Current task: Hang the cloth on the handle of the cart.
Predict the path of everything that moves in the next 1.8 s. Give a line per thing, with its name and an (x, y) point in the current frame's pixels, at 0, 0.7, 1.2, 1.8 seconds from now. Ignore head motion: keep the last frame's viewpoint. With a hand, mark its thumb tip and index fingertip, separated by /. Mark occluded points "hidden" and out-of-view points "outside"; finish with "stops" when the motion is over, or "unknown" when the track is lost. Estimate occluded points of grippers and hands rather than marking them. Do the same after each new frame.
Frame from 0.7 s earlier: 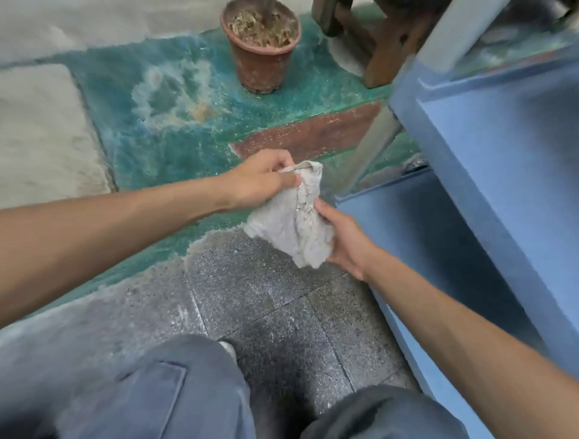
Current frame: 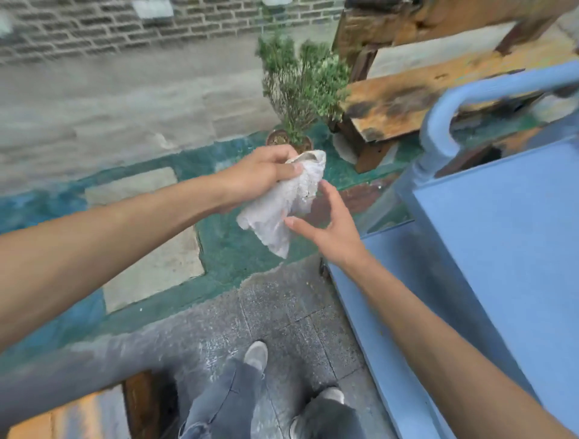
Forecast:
white cloth: (282, 203) (456, 58) (531, 60) (492, 106)
left hand: (303, 168)/(298, 174) outside outside (502, 74)/(478, 94)
right hand: (286, 217)/(312, 180) (517, 63)/(513, 77) outside/(578, 70) (531, 116)/(522, 118)

